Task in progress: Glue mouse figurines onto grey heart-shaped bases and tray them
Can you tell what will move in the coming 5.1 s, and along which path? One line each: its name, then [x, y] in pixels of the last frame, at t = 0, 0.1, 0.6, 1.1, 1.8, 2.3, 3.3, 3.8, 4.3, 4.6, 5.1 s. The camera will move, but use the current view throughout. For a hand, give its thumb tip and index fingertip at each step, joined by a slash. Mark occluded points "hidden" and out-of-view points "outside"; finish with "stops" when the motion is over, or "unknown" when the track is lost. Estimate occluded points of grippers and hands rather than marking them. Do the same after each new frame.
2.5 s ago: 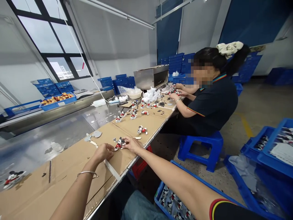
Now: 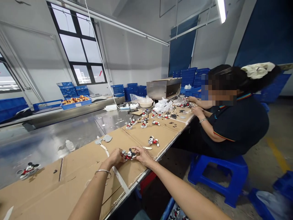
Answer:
right hand: [133, 158]/[130, 148] [133, 159]/[130, 149] [133, 161]/[131, 146] [128, 150]/[128, 149] [128, 154]/[127, 149] [135, 161]/[135, 155] [132, 161]/[132, 156] stops

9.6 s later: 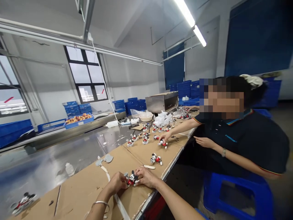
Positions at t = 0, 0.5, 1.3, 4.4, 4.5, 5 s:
red, black and white mouse figurine: [131, 180] [131, 179] [129, 171] outside outside outside
thin wooden glue stick: hidden hidden hidden [93, 213] [90, 215] outside
left hand: [131, 182]/[126, 185] [130, 185]/[125, 186] [128, 173]/[125, 174] outside outside outside
right hand: [134, 187]/[134, 181] [134, 185]/[133, 181] [131, 177]/[132, 174] [99, 206]/[99, 211] [97, 208]/[97, 214] outside

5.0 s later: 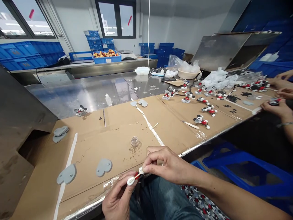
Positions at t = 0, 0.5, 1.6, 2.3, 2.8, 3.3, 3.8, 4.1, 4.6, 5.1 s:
thin wooden glue stick: [139, 174] [140, 176] [141, 139] [138, 175] [138, 154] [140, 139] [137, 176] [137, 176] [140, 137] [140, 139]
right hand: [144, 169]/[144, 173] [146, 170]/[145, 175] [145, 136]/[146, 140] [144, 166]/[145, 173] [145, 149]/[145, 153] [146, 136]/[146, 140] [142, 170]/[143, 175] [143, 170]/[143, 176] [145, 134]/[146, 138] [146, 137]/[146, 140]

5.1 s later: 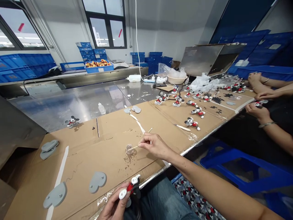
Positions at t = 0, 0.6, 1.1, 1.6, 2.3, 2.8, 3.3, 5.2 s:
red, black and white mouse figurine: [131, 188] [130, 189] [131, 188] [130, 190] [131, 189] [130, 189] hidden [124, 193]
thin wooden glue stick: [134, 148] [140, 174] [137, 158] [134, 145] [141, 174] [137, 164] [135, 146] [133, 147]
right hand: [140, 145]/[140, 148] [145, 169]/[145, 174] [142, 153]/[143, 158] [139, 143]/[140, 146] [146, 170]/[147, 174] [144, 160]/[145, 163] [139, 145]/[140, 148] [140, 144]/[140, 148]

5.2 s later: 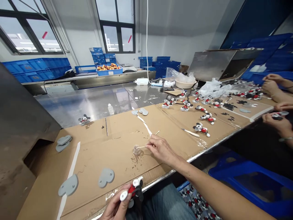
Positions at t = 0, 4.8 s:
red, black and white mouse figurine: [132, 191] [105, 209]
thin wooden glue stick: [141, 147] [107, 177]
left hand: [129, 193]/[125, 190] [98, 216]/[96, 206]
right hand: [148, 145]/[148, 149] [114, 172]/[114, 176]

